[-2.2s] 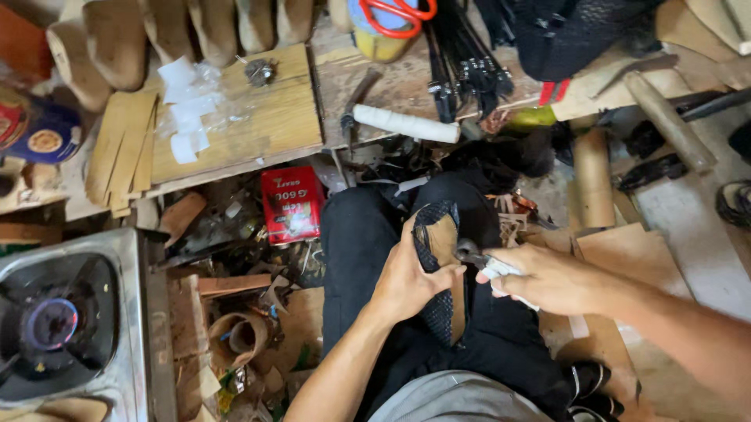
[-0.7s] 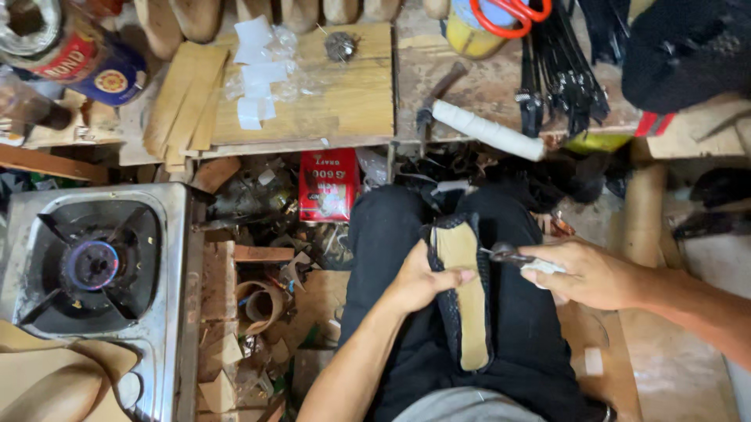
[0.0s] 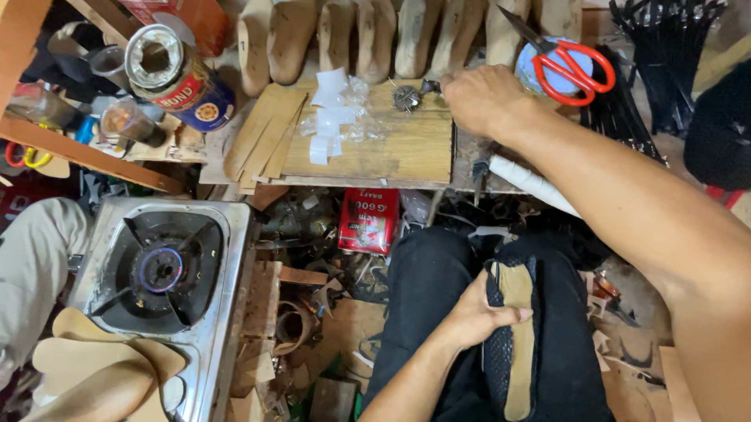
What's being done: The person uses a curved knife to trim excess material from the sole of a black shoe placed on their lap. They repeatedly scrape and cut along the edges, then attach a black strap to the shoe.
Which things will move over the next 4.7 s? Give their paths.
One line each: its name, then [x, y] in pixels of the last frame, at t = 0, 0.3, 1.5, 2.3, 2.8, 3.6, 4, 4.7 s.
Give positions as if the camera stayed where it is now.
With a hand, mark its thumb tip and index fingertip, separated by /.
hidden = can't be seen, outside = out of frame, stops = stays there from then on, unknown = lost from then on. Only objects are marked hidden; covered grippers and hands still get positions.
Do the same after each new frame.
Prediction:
black mesh shoe on a wooden last: [512, 336] [504, 337] [558, 389] [564, 401] [569, 401] [567, 401] [573, 408] [582, 414]
metal pincers with white-wrapped handles: [458, 94] [464, 113] [610, 388] [642, 404] [636, 400] [638, 401] [654, 403] [662, 406]
left hand: [531, 311]/[521, 265] [524, 309]/[516, 266] [582, 348]/[579, 297] [594, 357]/[583, 307] [603, 348]/[599, 303] [601, 347]/[600, 311] [603, 354]/[604, 312] [611, 356]/[612, 321]
right hand: [450, 90]/[442, 78] [466, 123]/[448, 96] [609, 398]/[595, 344] [623, 406]/[620, 353] [627, 405]/[628, 348] [619, 405]/[638, 353] [646, 413]/[648, 353] outside/[654, 365]

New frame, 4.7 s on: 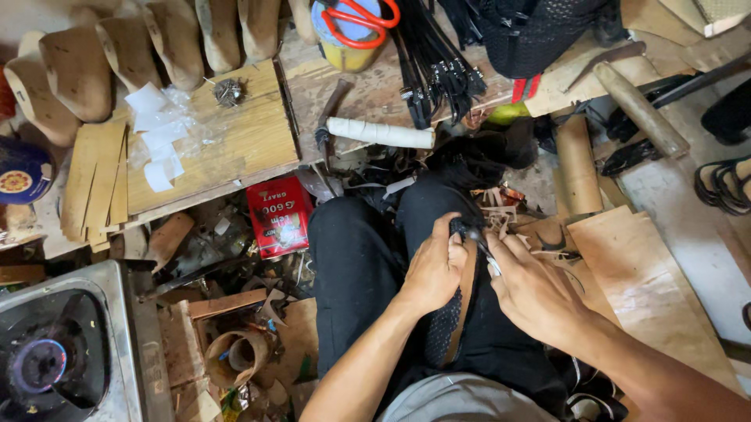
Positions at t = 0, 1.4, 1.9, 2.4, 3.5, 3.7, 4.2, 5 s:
black mesh shoe on a wooden last: [453, 295] [453, 312] [452, 318] [460, 321] [397, 276] [402, 271] [404, 275] [405, 285]
metal pincers with white-wrapped handles: [489, 260] [494, 280] [497, 285] [504, 289] [460, 313] [471, 359] stops
hammer with a white-wrapped handle: [368, 131] [368, 131] [368, 131] [368, 131] [368, 131] [368, 131] [374, 140] [449, 247]
left hand: [458, 240]/[454, 213] [451, 277]/[451, 232] [445, 282]/[443, 236] [454, 301]/[455, 237] [380, 217]/[388, 200] [380, 209]/[385, 192] [392, 217]/[383, 187] [389, 213]/[398, 181]
right hand: [500, 282]/[491, 233] [503, 308]/[486, 255] [495, 312]/[481, 275] [504, 313]/[493, 273] [447, 321]/[434, 290] [420, 294]/[422, 257] [349, 152]/[340, 104] [422, 256]/[417, 229]

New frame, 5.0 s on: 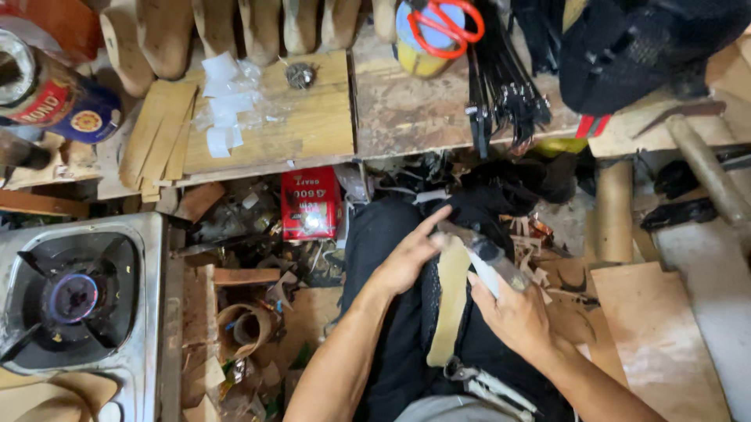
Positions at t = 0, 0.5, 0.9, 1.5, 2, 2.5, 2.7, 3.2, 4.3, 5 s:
black mesh shoe on a wooden last: [448, 300] [446, 286] [444, 285] [440, 290] [442, 289] [447, 302] [450, 312] [436, 310] [493, 332] [472, 339]
metal pincers with white-wrapped handles: [483, 387] [483, 387] [483, 387] [483, 387] [483, 387] [483, 387] [483, 387] [483, 386] [504, 334] [509, 313]
hammer with a white-wrapped handle: [486, 272] [571, 327] [566, 335] [515, 299] [609, 344] [454, 145] [424, 126] [425, 144] stops
left hand: [448, 231]/[457, 202] [413, 188]/[468, 204] [407, 188]/[461, 201] [402, 194]/[463, 203] [403, 191]/[458, 199] [464, 242]/[453, 223] [467, 250]/[444, 233] [438, 271]/[436, 248] [499, 339]/[490, 290] [482, 344]/[467, 298]
right hand: [471, 277]/[471, 251] [498, 292]/[493, 269] [485, 311]/[486, 297] [485, 304]/[489, 290] [521, 312]/[515, 305] [446, 164]/[450, 115] [419, 147]/[412, 106] [475, 377]/[470, 352] [535, 376]/[507, 361] [518, 359]/[511, 325]

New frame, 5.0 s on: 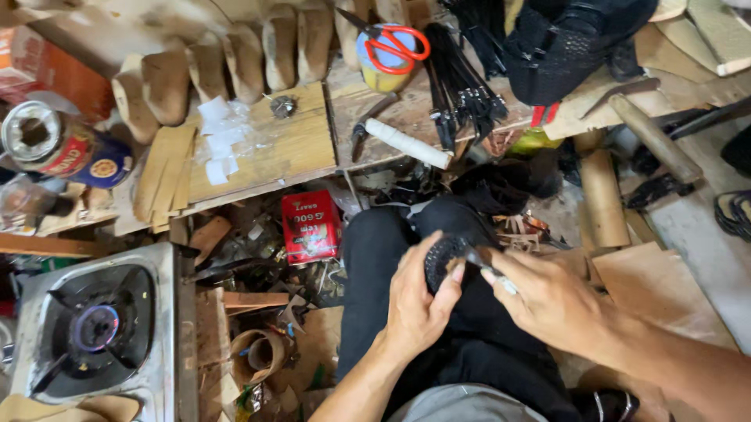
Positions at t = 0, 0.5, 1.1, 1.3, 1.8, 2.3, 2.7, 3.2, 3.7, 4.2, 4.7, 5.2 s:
black mesh shoe on a wooden last: [446, 270] [413, 253] [440, 271] [441, 282] [429, 281] [429, 294] [425, 291] [424, 301] [423, 303] [422, 303] [420, 303] [424, 297]
metal pincers with white-wrapped handles: [498, 277] [453, 236] [472, 278] [482, 272] [463, 280] [453, 295] [446, 305] [457, 324] [458, 330] [449, 341] [459, 341] [460, 350]
left hand: [455, 273]/[437, 236] [390, 250]/[389, 218] [430, 271]/[420, 239] [442, 284]/[426, 247] [423, 268]/[416, 247] [417, 285]/[411, 260] [409, 294]/[409, 271] [421, 314]/[415, 283] [416, 326]/[411, 294] [411, 325]/[406, 293] [414, 334]/[407, 299] [413, 334]/[409, 301]
right hand: [488, 283]/[479, 257] [462, 252]/[435, 221] [474, 295]/[461, 282] [508, 301]/[462, 257] [470, 302]/[448, 259] [459, 319]/[445, 274] [453, 326]/[444, 288] [468, 352]/[451, 303] [450, 355]/[445, 333] [443, 356]/[432, 323] [450, 366]/[446, 347] [451, 369]/[452, 373]

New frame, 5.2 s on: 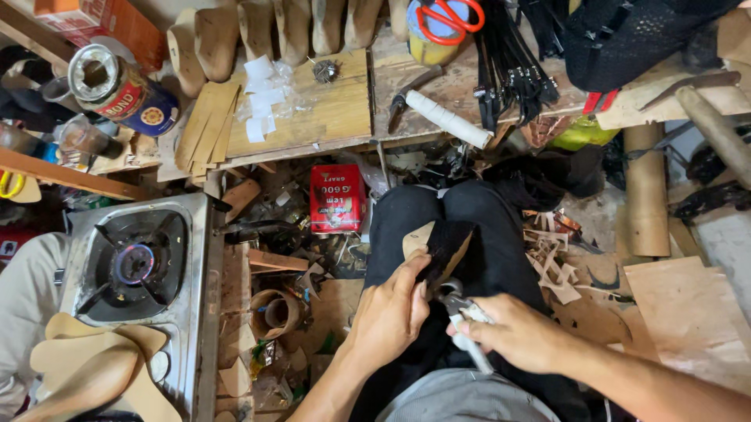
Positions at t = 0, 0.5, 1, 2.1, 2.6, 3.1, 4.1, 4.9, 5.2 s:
black mesh shoe on a wooden last: [439, 254] [433, 247] [428, 241] [398, 251] [446, 237] [436, 226] stops
metal pincers with white-wrapped handles: [468, 321] [463, 297] [453, 286] [445, 341] [442, 319] stops
hammer with a white-wrapped handle: [438, 115] [438, 115] [438, 115] [438, 115] [434, 106] [500, 241] [502, 215] [497, 202] [491, 209]
left hand: [424, 287]/[424, 257] [415, 278]/[416, 242] [406, 264]/[410, 237] [366, 227]/[389, 214] [463, 169]/[455, 169] [457, 156]/[456, 160] [424, 130]/[459, 157] [424, 122]/[459, 154] [419, 127]/[454, 156]
right hand: [457, 328]/[458, 334] [450, 303]/[457, 308] [445, 293]/[450, 288] [437, 313]/[441, 299] [407, 94]/[408, 63] [479, 232]/[486, 223] [493, 223]/[500, 205] [488, 206]/[497, 194] [480, 212]/[481, 195]

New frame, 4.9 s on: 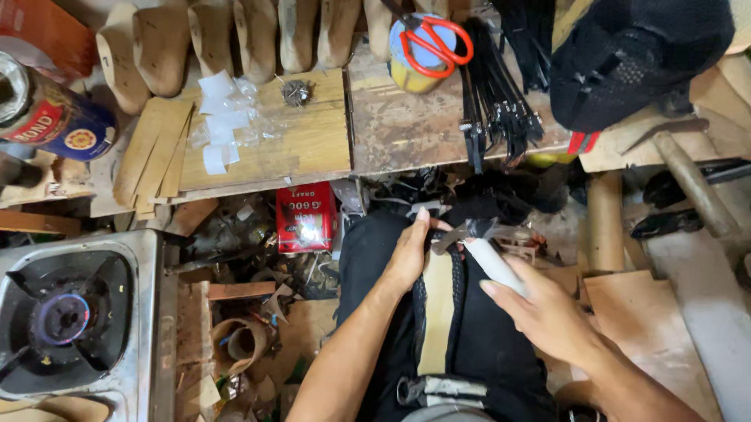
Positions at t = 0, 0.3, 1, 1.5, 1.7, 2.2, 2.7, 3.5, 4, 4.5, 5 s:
black mesh shoe on a wooden last: [438, 305] [435, 306] [450, 334] [420, 330] [442, 309] [468, 333] [491, 401] [474, 384] [481, 380] [483, 383] [489, 386]
metal pincers with white-wrapped handles: [441, 392] [441, 392] [441, 392] [441, 392] [441, 392] [441, 392] [441, 392] [441, 392] [441, 392] [441, 392] [447, 407]
hammer with a white-wrapped handle: [493, 264] [487, 272] [439, 181] [436, 171] stops
left hand: [429, 199]/[463, 229] [421, 200]/[455, 226] [432, 247]/[466, 254] [374, 262]/[417, 270] [359, 235]/[412, 225] [405, 244]/[454, 235] [457, 296]/[457, 269] [480, 367]/[474, 294] [474, 370]/[488, 293] [501, 374]/[486, 291] [510, 364]/[493, 298]
right hand: [495, 289]/[502, 271] [485, 292]/[484, 271] [447, 207]/[443, 171] [472, 264]/[474, 234] [474, 326]/[467, 301] [484, 407]/[506, 358] outside [502, 340]/[499, 322] [509, 326]/[513, 318] [511, 352]/[503, 315] [515, 343]/[507, 319]

